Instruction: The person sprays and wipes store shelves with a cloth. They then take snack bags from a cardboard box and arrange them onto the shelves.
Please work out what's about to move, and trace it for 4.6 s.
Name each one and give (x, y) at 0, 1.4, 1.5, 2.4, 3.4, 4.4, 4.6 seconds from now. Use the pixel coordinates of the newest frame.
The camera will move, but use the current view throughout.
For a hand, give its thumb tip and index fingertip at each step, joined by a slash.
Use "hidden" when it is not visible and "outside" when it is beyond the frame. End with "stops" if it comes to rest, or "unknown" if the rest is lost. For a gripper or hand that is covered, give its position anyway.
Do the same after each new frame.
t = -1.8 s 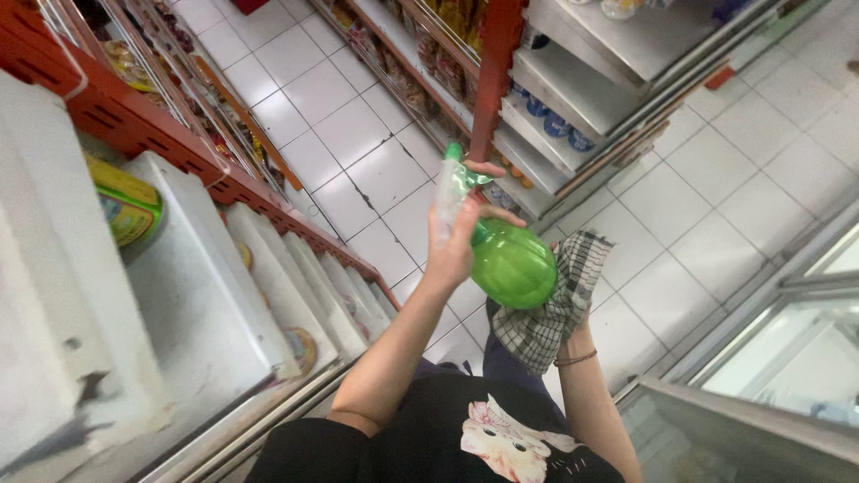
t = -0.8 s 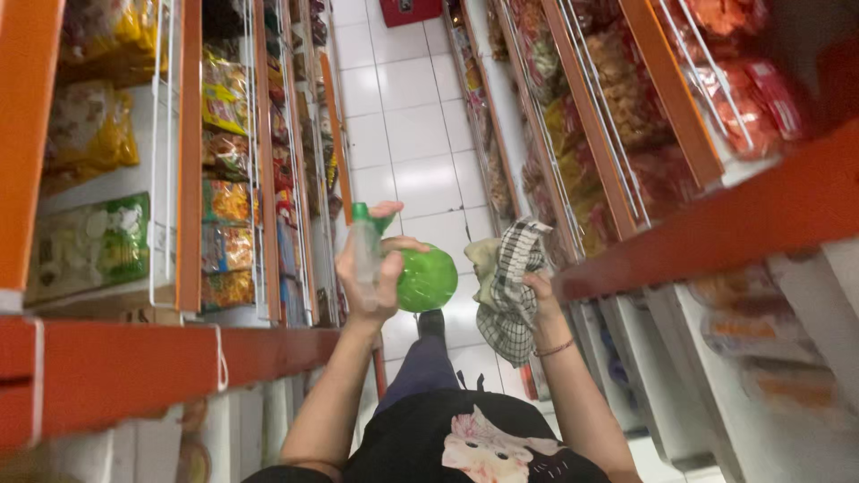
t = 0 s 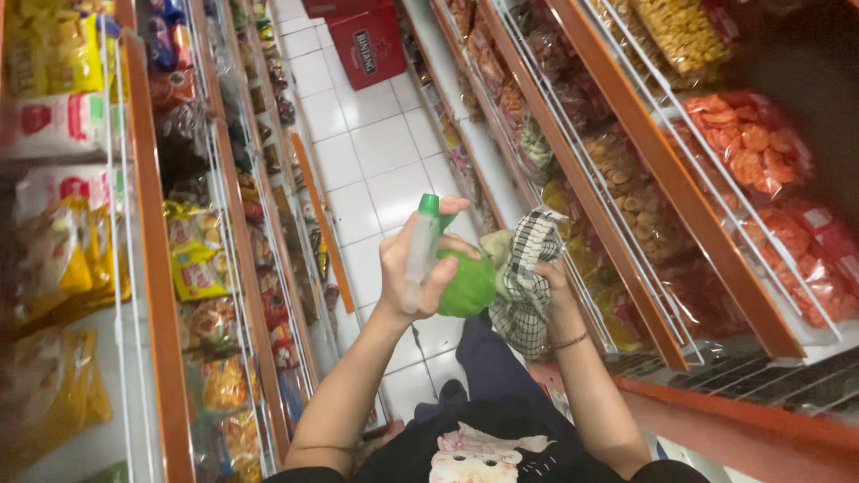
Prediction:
green spray bottle: (459, 279) (544, 168) (541, 205) (613, 316) (503, 92) outside outside
black and white checkered cloth: (529, 279) (568, 301) (576, 311) (637, 397) (529, 177) (514, 58) (505, 49)
olive green cloth: (498, 255) (589, 271) (597, 283) (641, 355) (527, 149) (503, 38) (494, 30)
left hand: (450, 254)/(447, 202) (573, 141)/(608, 149) (574, 209)/(607, 198) (669, 322)/(690, 296) (538, 74)/(545, 59) outside outside
right hand: (535, 264)/(524, 238) (588, 300)/(617, 294) (594, 312)/(622, 305) (646, 396)/(676, 380) (536, 170)/(553, 160) (516, 53)/(524, 42) (508, 44)/(515, 33)

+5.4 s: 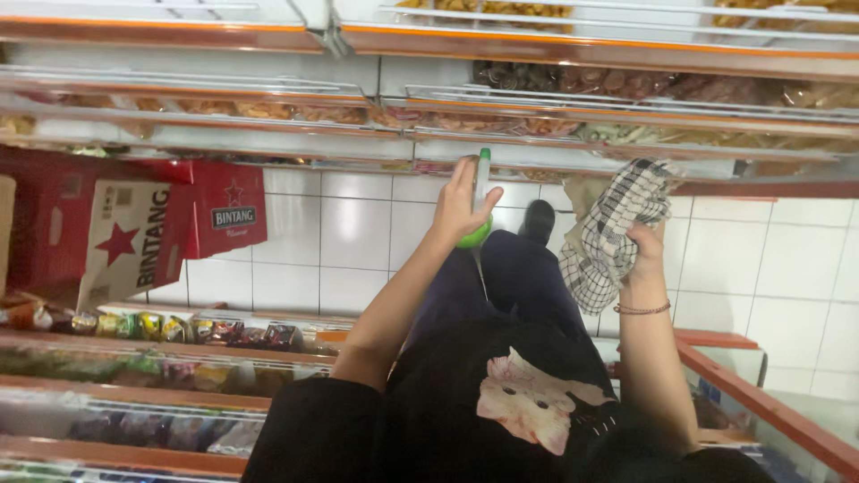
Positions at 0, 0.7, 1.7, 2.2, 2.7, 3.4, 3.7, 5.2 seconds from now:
green spray bottle: (476, 225) (599, 225) (841, 260) outside outside outside outside (353, 285)
black and white checkered cloth: (616, 232) (748, 279) outside outside outside outside outside (512, 223)
olive green cloth: (582, 199) (718, 241) outside outside outside outside outside (457, 216)
left hand: (500, 188)/(477, 157) (637, 196)/(624, 161) outside outside outside outside outside (302, 273)/(302, 265)
right hand: (628, 228)/(623, 190) (761, 273)/(749, 245) outside outside outside outside outside (519, 227)/(483, 181)

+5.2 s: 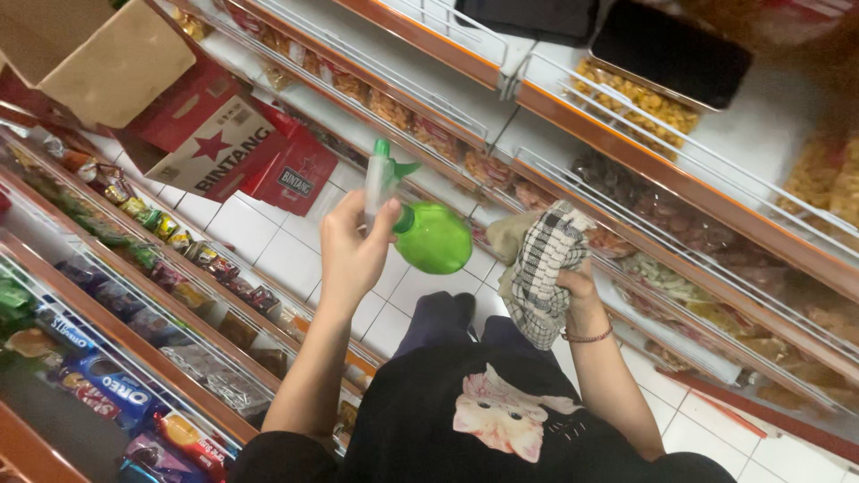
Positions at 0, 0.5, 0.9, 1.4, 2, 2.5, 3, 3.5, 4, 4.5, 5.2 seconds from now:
green spray bottle: (424, 232) (375, 161) (331, 4) outside outside stops
black and white checkered cloth: (548, 271) (515, 242) (502, 206) (423, 159) (390, 119) (342, 98) outside outside outside outside outside
olive green cloth: (509, 244) (472, 219) (458, 180) (382, 121) (342, 66) (259, 34) (273, 85) (281, 95) (285, 87) (279, 67) (486, 221)
left hand: (394, 203)/(393, 201) (303, 214)/(308, 201) (273, 104)/(270, 90) outside outside (209, 3)/outside (241, 35)/(281, 47) (256, 52)/(294, 57) (269, 69)/(290, 63) (265, 67)/(276, 61) (463, 228)/(504, 211)
right hand: (553, 274)/(541, 231) (523, 243)/(503, 200) (502, 210)/(489, 163) (411, 144)/(426, 109) (353, 95)/(374, 63) (321, 89)/(339, 50) outside outside outside outside (507, 191)/(526, 200)

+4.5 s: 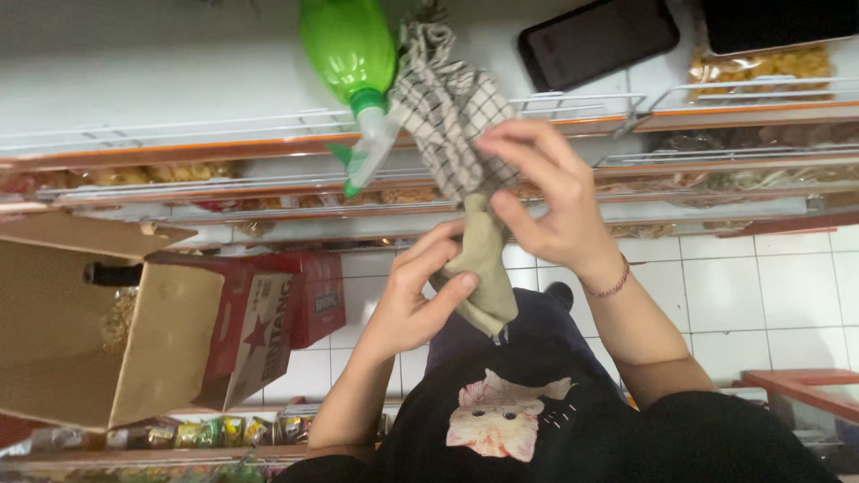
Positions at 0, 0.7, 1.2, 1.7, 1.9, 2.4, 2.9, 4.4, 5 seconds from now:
olive green cloth: (482, 268) (738, 264) (611, 127) (818, 133) (600, 146) (754, 121) (699, 137) outside outside
left hand: (474, 279)/(467, 264) (734, 287)/(735, 241) (657, 134)/(620, 120) (790, 145)/(817, 129) (661, 129)/(631, 117) (752, 130)/(762, 105) (705, 155)/(730, 135) outside outside
right hand: (492, 196)/(484, 145) (737, 225)/(762, 221) outside outside outside outside outside outside outside

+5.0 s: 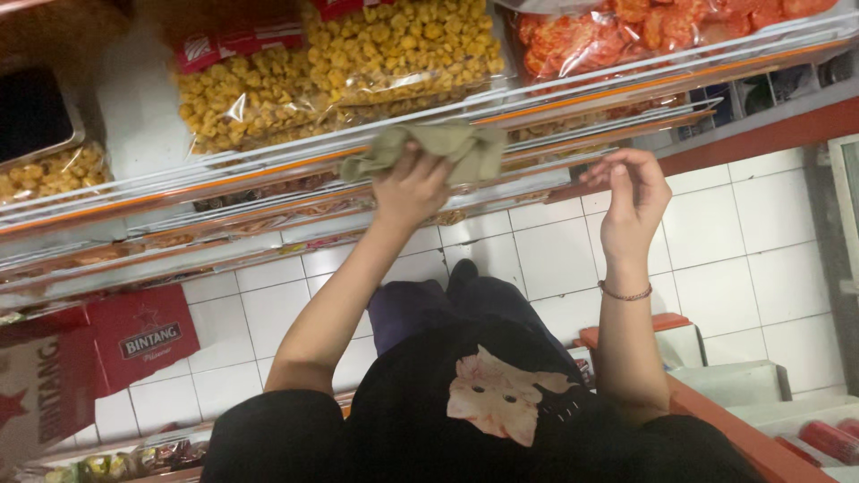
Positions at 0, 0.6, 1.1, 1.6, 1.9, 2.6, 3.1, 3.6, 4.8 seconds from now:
olive green cloth: (432, 152) (782, 80) (576, 127) (757, 94) (627, 114) (559, 120) (305, 159) (94, 200) outside
left hand: (432, 172)/(448, 159) (725, 101)/(816, 66) (563, 152)/(610, 108) (714, 118)/(782, 70) (603, 145)/(654, 97) (530, 149)/(581, 112) (366, 163)/(301, 155) (146, 198)/(123, 190) outside
right hand: (614, 162)/(607, 160) (728, 180)/(720, 177) (732, 171)/(724, 167) (713, 191)/(706, 187) (710, 190)/(702, 187) (646, 184)/(640, 179) (486, 200)/(480, 196) (371, 223)/(364, 221) outside

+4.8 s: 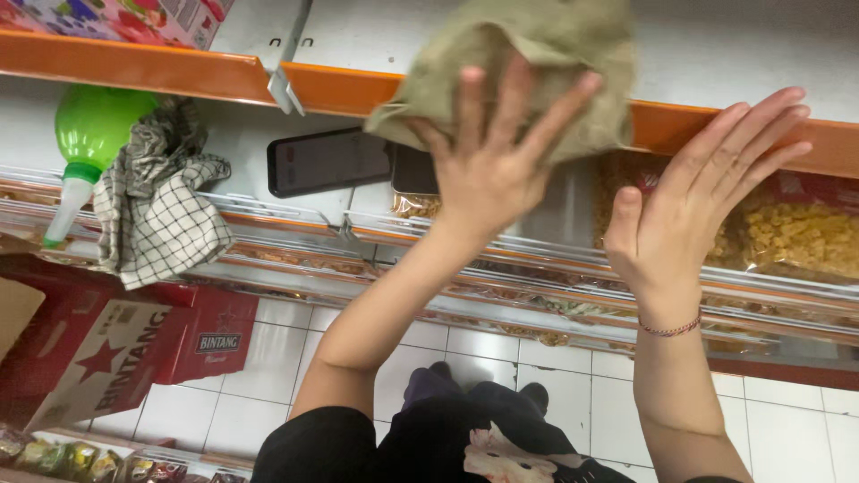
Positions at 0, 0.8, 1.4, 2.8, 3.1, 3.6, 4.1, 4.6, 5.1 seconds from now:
olive green cloth: (517, 78) (640, 137) outside outside outside outside (772, 160) (593, 126) (339, 94)
left hand: (531, 117)/(597, 76) (634, 159)/(729, 148) outside outside outside outside (764, 188)/outside (639, 156)/(656, 108) (422, 106)/(339, 83)
right hand: (631, 176)/(741, 100) (818, 283)/outside outside outside outside outside outside (821, 301)/(840, 254) (591, 212)/(626, 138)

